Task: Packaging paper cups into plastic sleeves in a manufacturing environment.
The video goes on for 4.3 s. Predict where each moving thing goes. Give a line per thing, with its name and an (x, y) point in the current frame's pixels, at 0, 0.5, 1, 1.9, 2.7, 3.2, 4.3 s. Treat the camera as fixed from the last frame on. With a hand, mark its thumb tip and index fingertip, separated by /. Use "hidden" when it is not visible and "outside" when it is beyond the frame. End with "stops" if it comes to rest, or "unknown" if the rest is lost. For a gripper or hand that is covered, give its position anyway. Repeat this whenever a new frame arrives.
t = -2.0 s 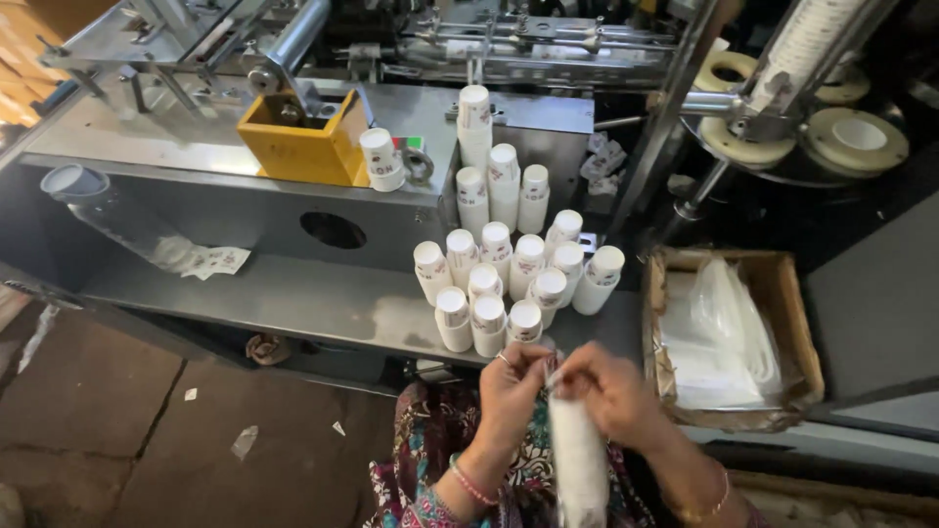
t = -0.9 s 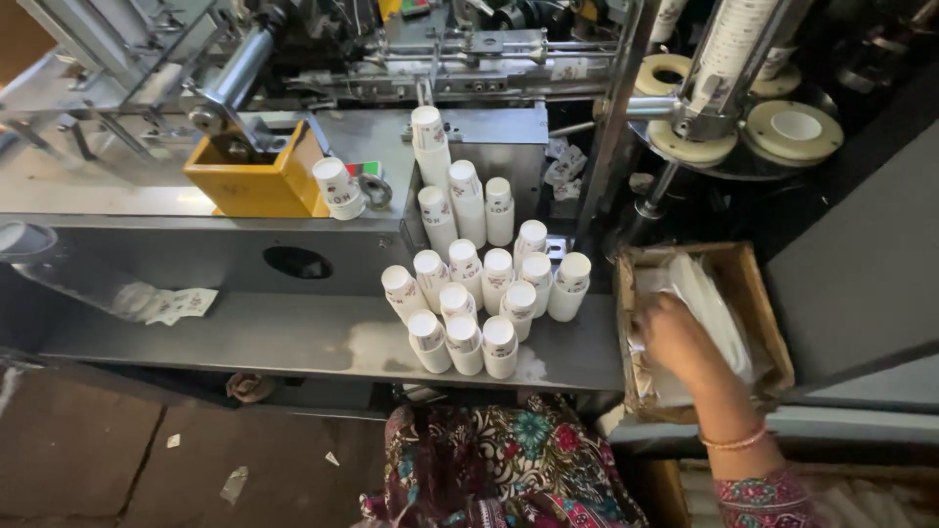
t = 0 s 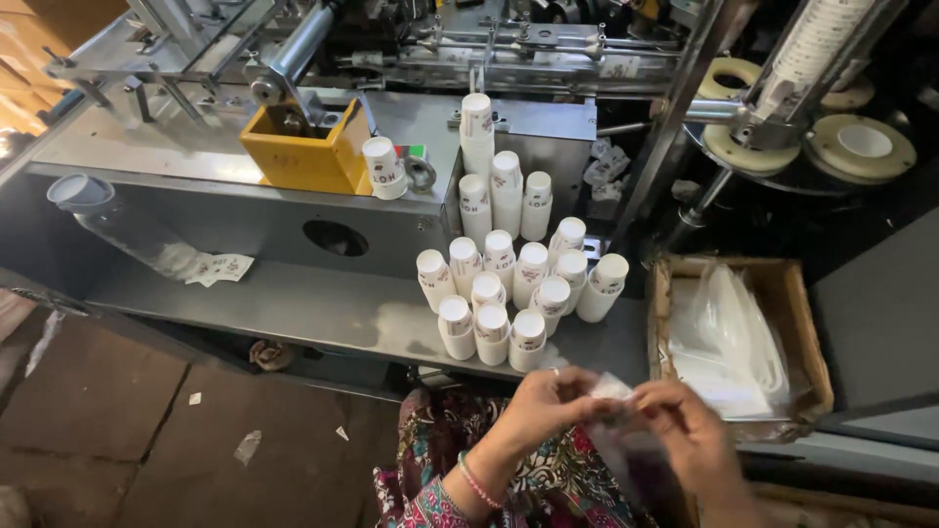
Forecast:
stack of white paper cups: (527, 339) (527, 339) (527, 339) (557, 353) (521, 348) (521, 348) (541, 429)
stack of white paper cups: (602, 287) (584, 301) (513, 322) stops
clear plastic sleeve: (624, 433) (574, 472) (596, 461) (553, 392) (559, 459) (569, 448) (541, 432)
left hand: (596, 401)/(601, 389) (574, 431)/(572, 432) (557, 429)/(577, 418) (525, 362)/(528, 357) (534, 407)/(547, 394) (542, 414)/(540, 431) (517, 369)/(519, 366)
right hand: (650, 414)/(643, 411) (600, 299)/(611, 282) (601, 377)/(601, 357) (559, 361)/(569, 341) (555, 434)/(547, 413) (550, 410)/(557, 411) (541, 366)/(538, 359)

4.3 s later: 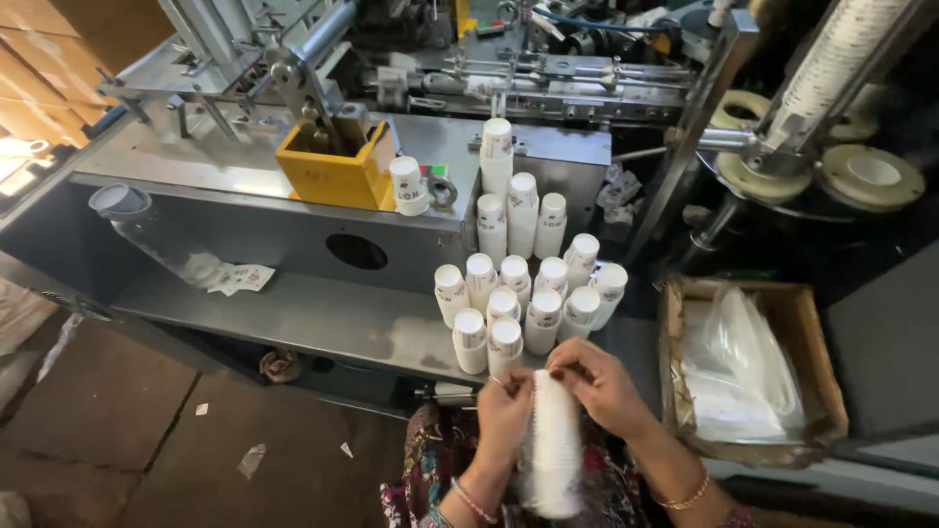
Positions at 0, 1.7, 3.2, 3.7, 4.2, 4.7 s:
stack of white paper cups: (577, 315) (577, 315) (577, 315) (577, 315) (577, 315) (538, 415)
clear plastic sleeve: hidden hidden (581, 463) (579, 473) (590, 449) (535, 420)
right hand: (557, 379)/(554, 371) (711, 339)/(703, 329) (560, 374)/(563, 355) (588, 419)/(582, 431) (570, 383)/(573, 388) (547, 389)/(550, 382)

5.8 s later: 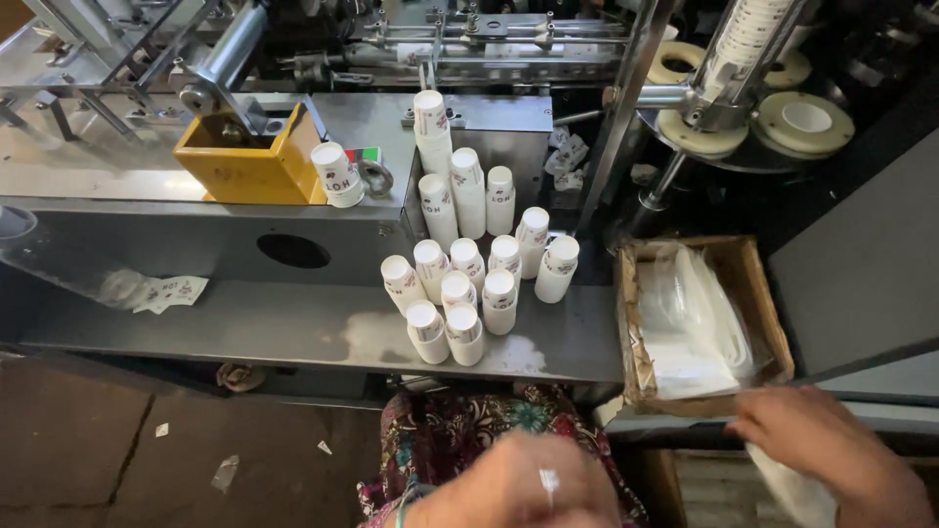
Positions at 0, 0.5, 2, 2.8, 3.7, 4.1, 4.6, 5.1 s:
stack of white paper cups: (499, 301) (499, 301) (499, 301) (499, 301) (520, 437) (545, 466) (768, 485) hidden
clear plastic sleeve: hidden hidden (538, 432) (549, 447) (528, 431) (550, 439) (764, 484) hidden
left hand: (592, 507)/(591, 504) (583, 497)/(591, 492) (518, 425)/(531, 399) (533, 435)/(523, 432) (500, 366)/(501, 357) (549, 434)/(554, 399) (542, 440)/(571, 428) (560, 491)/(585, 467)
right hand: (723, 435)/(724, 416) (681, 294)/(656, 281) (536, 386)/(519, 357) (524, 389)/(526, 391) (518, 362)/(515, 360) (559, 366)/(560, 358) (705, 435)/(725, 440) (658, 320)/(647, 306)

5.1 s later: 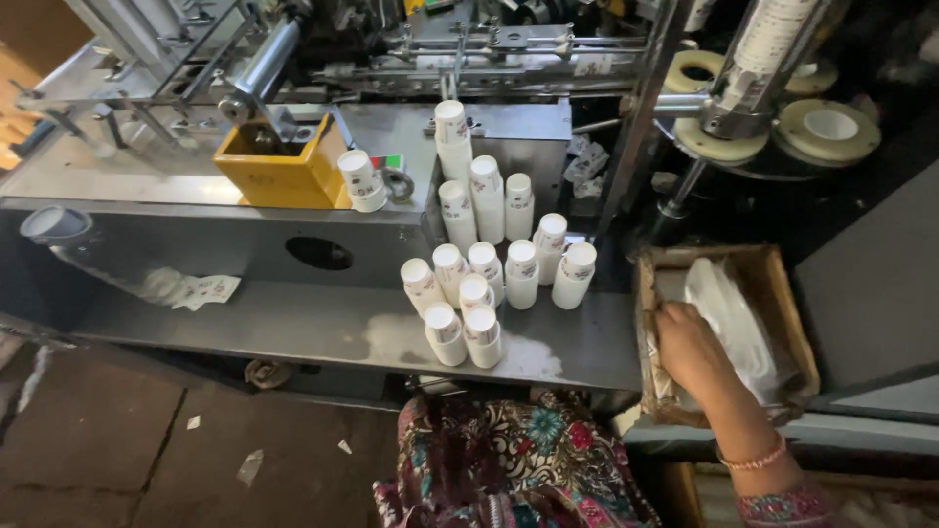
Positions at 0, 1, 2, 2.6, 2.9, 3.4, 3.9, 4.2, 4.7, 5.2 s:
stack of white paper cups: (572, 274) (572, 274) (572, 274) (572, 274) (572, 274) (541, 440) (541, 487) (720, 483) hidden hidden
clear plastic sleeve: hidden (559, 427) (562, 446) (553, 414) (590, 253) (538, 444) (542, 480) (719, 483) hidden hidden
left hand: (562, 500)/(587, 476) (542, 387)/(529, 404) (513, 388)/(520, 375) (547, 422)/(552, 417) (483, 347)/(488, 342) (508, 370)/(506, 367) (560, 461)/(561, 437) (560, 473)/(579, 449) unknown
right hand: (666, 332)/(655, 318) (574, 317)/(574, 308) (562, 398)/(557, 410) (538, 368)/(541, 372) (541, 308)/(526, 288) (541, 362)/(535, 360) (569, 427)/(575, 423) (708, 473)/(721, 468) (667, 326)/(655, 309) (700, 313)/(686, 299)

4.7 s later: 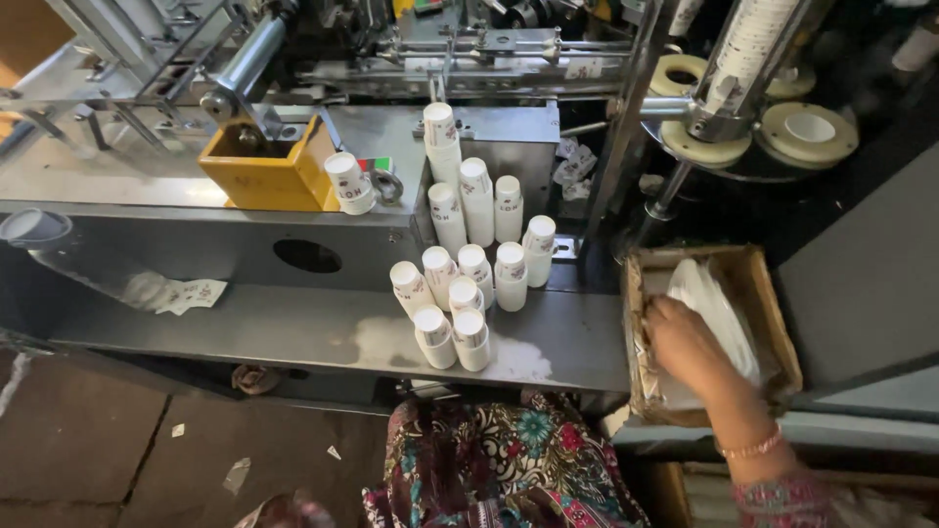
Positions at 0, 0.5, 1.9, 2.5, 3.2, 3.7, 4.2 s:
stack of white paper cups: (511, 276) (511, 276) (511, 276) (511, 276) (511, 276) (591, 396) (579, 503)
clear plastic sleeve: hidden (679, 300) (567, 466) (579, 457) (643, 486) (588, 391) (577, 493)
right hand: (664, 328)/(652, 312) (695, 315)/(681, 302) (539, 386)/(537, 365) (566, 423)/(561, 428) (629, 417)/(626, 416) (603, 387)/(602, 371) (574, 436)/(564, 426)

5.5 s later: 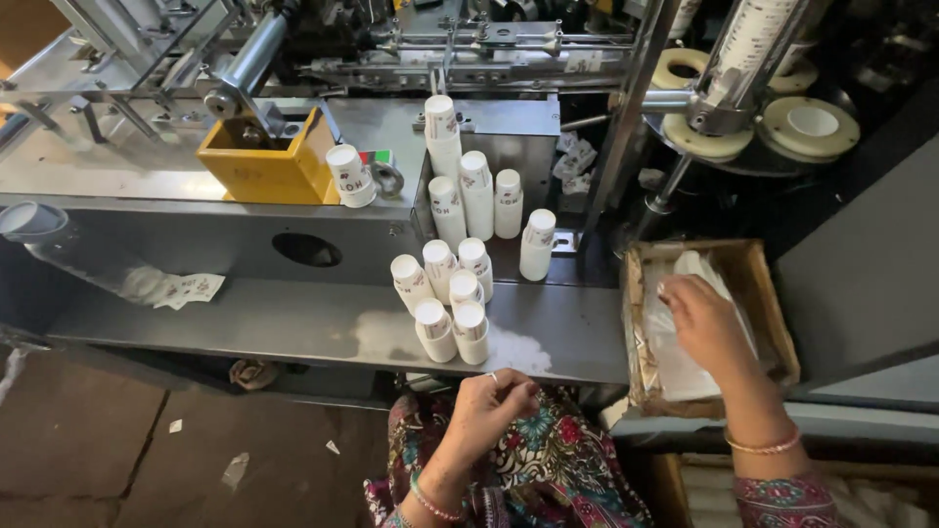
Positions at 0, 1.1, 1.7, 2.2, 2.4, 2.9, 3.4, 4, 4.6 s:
stack of white paper cups: (536, 243) (510, 283) (485, 340) (485, 340) (485, 340) (510, 356) (537, 473) (642, 465) hidden
clear plastic sleeve: (678, 308) (529, 448) (517, 436) (544, 444) (550, 429) (514, 351) (536, 465) (643, 465) hidden
left hand: (529, 388)/(534, 391) (529, 432)/(521, 431) (506, 405)/(508, 372) (523, 418)/(515, 427) (544, 453)/(545, 452) (484, 375)/(485, 372) (497, 373)/(500, 363) (552, 425)/(552, 413) (522, 392)/(526, 394)
right hand: (673, 304)/(666, 289) (524, 278)/(533, 262) (520, 426)/(502, 396) (529, 402)/(530, 405) (518, 372)/(523, 376) (518, 339)/(513, 329) (517, 412)/(511, 406) (652, 471)/(657, 453) (663, 321)/(662, 318)

